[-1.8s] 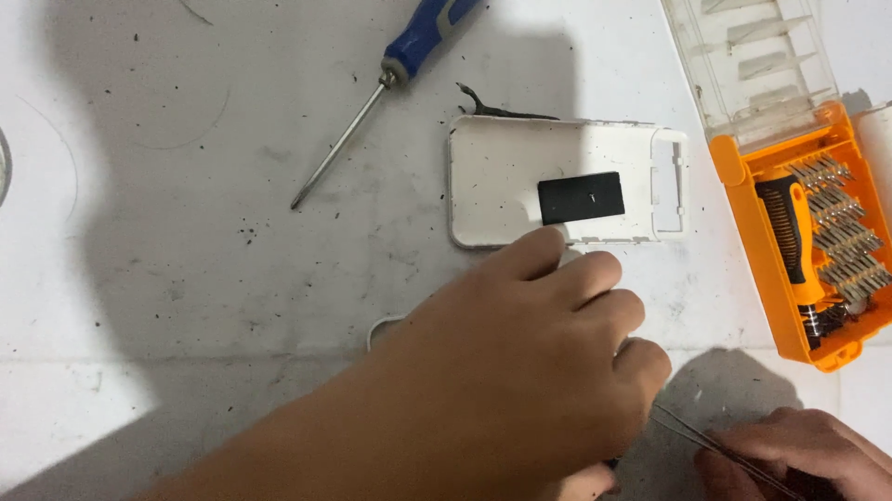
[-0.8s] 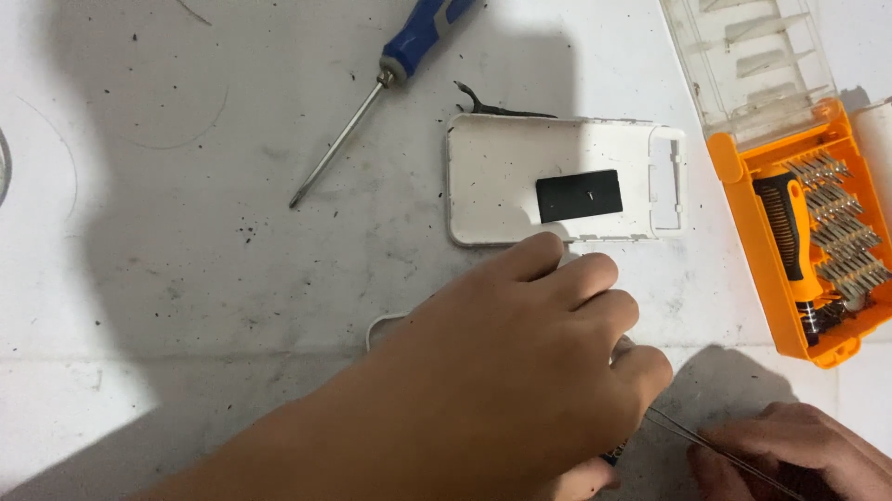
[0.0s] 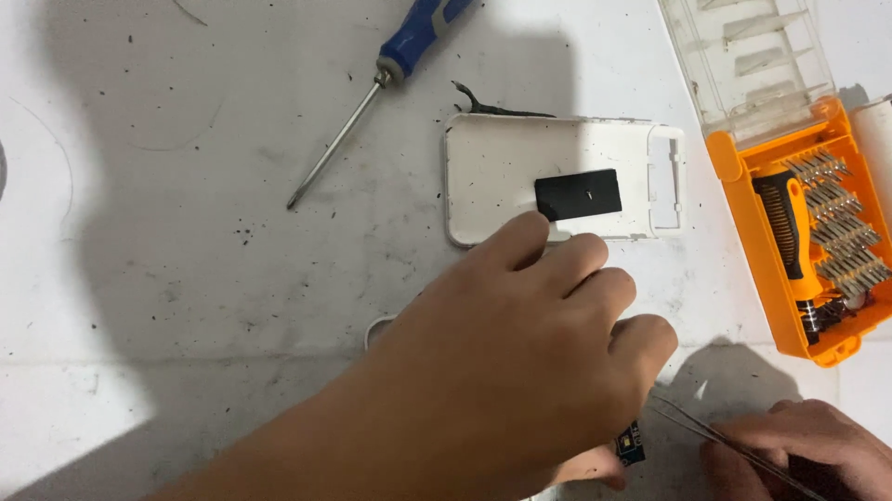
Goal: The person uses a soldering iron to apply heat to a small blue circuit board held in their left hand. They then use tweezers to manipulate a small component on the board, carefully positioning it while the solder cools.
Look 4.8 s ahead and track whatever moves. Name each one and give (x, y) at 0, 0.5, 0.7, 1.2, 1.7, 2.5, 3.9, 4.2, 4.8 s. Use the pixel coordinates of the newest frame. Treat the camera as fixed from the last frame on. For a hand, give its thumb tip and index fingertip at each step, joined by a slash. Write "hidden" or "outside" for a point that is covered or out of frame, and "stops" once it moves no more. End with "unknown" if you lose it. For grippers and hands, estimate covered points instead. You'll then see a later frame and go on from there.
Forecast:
metal tweezers: (732, 445) (727, 451) (725, 456) (722, 463) (717, 460) (713, 458) (693, 459) stops
small blue circuit board: (627, 440) (639, 433) (639, 434) (643, 430) (642, 430) (646, 430) (674, 413) (674, 420) (657, 427)
left hand: (624, 471)/(573, 368) (602, 428)/(587, 383) (591, 424)/(576, 400) (601, 422)/(583, 409) (601, 408)/(569, 416) (593, 411)/(565, 416) (620, 353)/(585, 411) (632, 371)/(583, 412) (564, 417)/(567, 412)
right hand: (702, 443)/(704, 446) (690, 436)/(689, 447) (695, 435)/(705, 433) (694, 433)/(696, 446) (691, 431)/(695, 439) (691, 434)/(701, 453) (674, 451)/(702, 465) stops

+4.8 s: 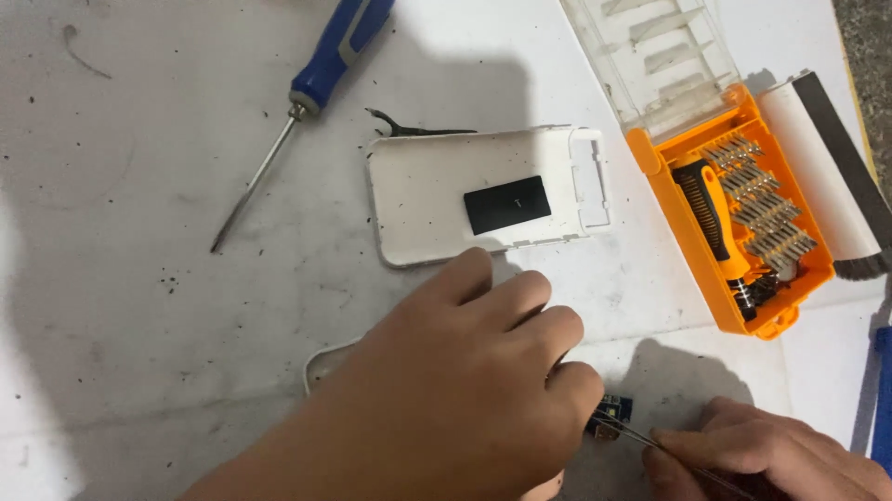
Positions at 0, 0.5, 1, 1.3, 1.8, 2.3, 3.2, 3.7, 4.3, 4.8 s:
metal tweezers: (655, 444) (656, 446) (647, 445) (650, 445) (655, 446) (691, 436) (655, 435) stops
left hand: (523, 413)/(522, 408) (534, 421)/(528, 411) (551, 412)/(547, 402) (554, 408)/(544, 403) (553, 406)/(542, 404) (554, 394)/(552, 386) (570, 394)/(543, 401) (571, 386)/(543, 398) stops
right hand: (639, 433)/(659, 443) (640, 436)/(657, 444) (632, 431)/(649, 449) (636, 418)/(653, 459) (646, 426)/(658, 452) (667, 418)/(676, 423) (640, 420)/(658, 444) (640, 428)/(655, 444) stops

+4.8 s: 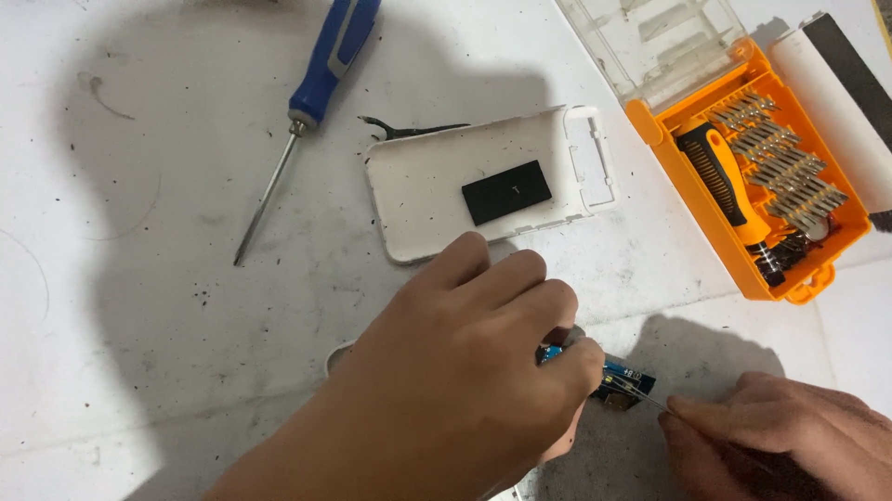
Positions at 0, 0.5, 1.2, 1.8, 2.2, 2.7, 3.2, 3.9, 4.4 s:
right hand: (655, 402)/(670, 414) (656, 393)/(672, 417) (655, 400)/(666, 413) (657, 398)/(670, 411) (649, 393)/(666, 412) (656, 391)/(671, 411) (661, 386)/(675, 407) (651, 391)/(662, 408) (676, 393)/(663, 408)

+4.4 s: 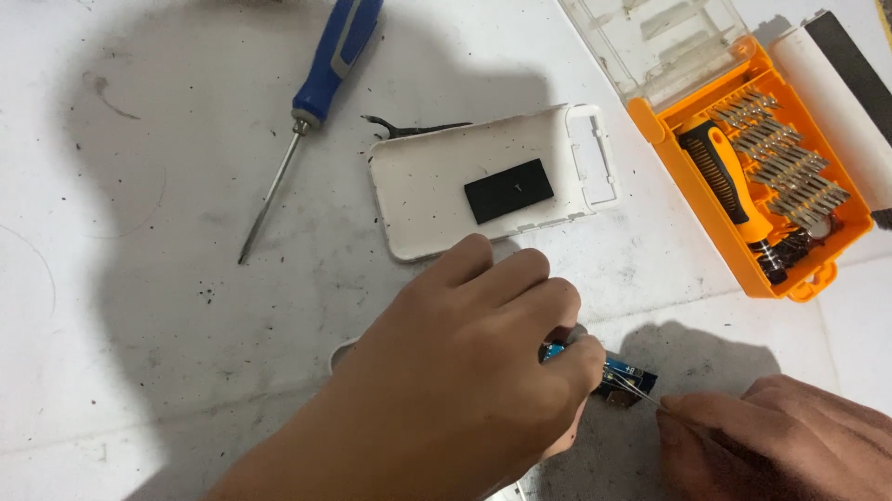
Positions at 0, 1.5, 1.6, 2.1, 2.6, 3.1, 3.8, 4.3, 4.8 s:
left hand: (582, 357)/(553, 367) (571, 363)/(556, 364) (571, 363)/(556, 366) (562, 376)/(552, 362) (537, 339)/(544, 370) (524, 330)/(523, 391) (562, 363)/(541, 376) (549, 359)/(533, 382) (549, 339)/(540, 378)
right hand: (679, 390)/(666, 405) (644, 421)/(656, 378) (647, 418)/(652, 379) (670, 430)/(645, 388) (650, 398)/(643, 392) (664, 400)/(655, 388) (676, 421)/(661, 395) (659, 399)/(650, 390) (670, 422)/(649, 394)

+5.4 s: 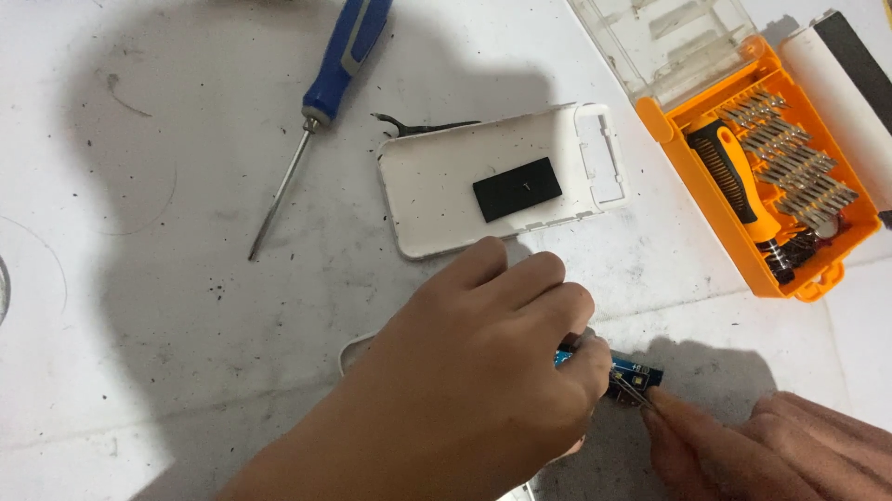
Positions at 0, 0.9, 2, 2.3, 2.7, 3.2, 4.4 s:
left hand: (558, 354)/(547, 380) (571, 339)/(554, 377) (555, 336)/(547, 382) (566, 344)/(552, 379) (575, 353)/(559, 373) (554, 331)/(548, 384) (562, 347)/(549, 382)
right hand: (664, 407)/(650, 392) (671, 408)/(655, 406) (669, 394)/(654, 387) (670, 412)/(653, 393) (676, 406)/(661, 408) (678, 403)/(661, 409) (685, 395)/(663, 406)

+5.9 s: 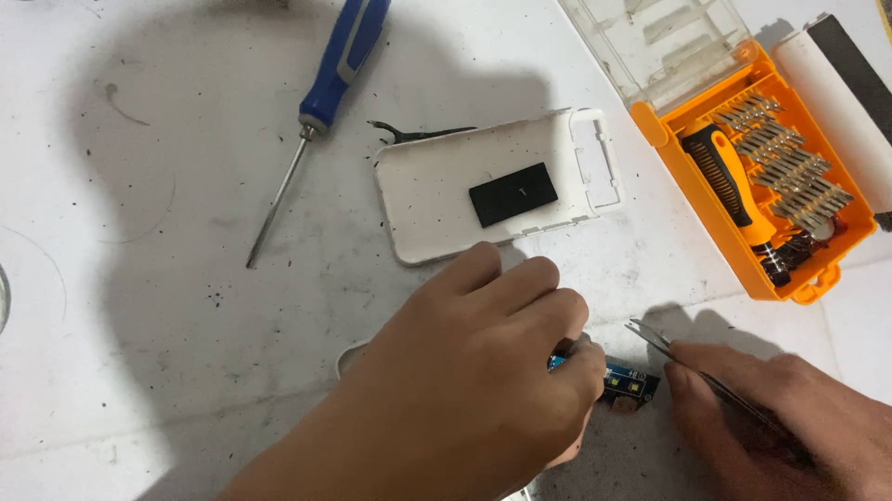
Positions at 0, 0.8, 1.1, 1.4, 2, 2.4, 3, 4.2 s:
metal tweezers: (718, 388) (724, 391) (711, 415) (690, 408) (664, 405) stops
left hand: (583, 354)/(541, 393) (562, 330)/(544, 386) (561, 337)/(546, 380) (560, 321)/(546, 384) (561, 327)/(549, 385) (561, 327)/(545, 389) (566, 325)/(541, 390) (558, 327)/(545, 387)
right hand: (673, 365)/(669, 351) (701, 411)/(717, 365) (679, 408)/(695, 393) (666, 392)/(676, 393) (670, 405)/(660, 404) (671, 393)/(667, 402) (672, 399)/(667, 407) (662, 401)/(666, 402)

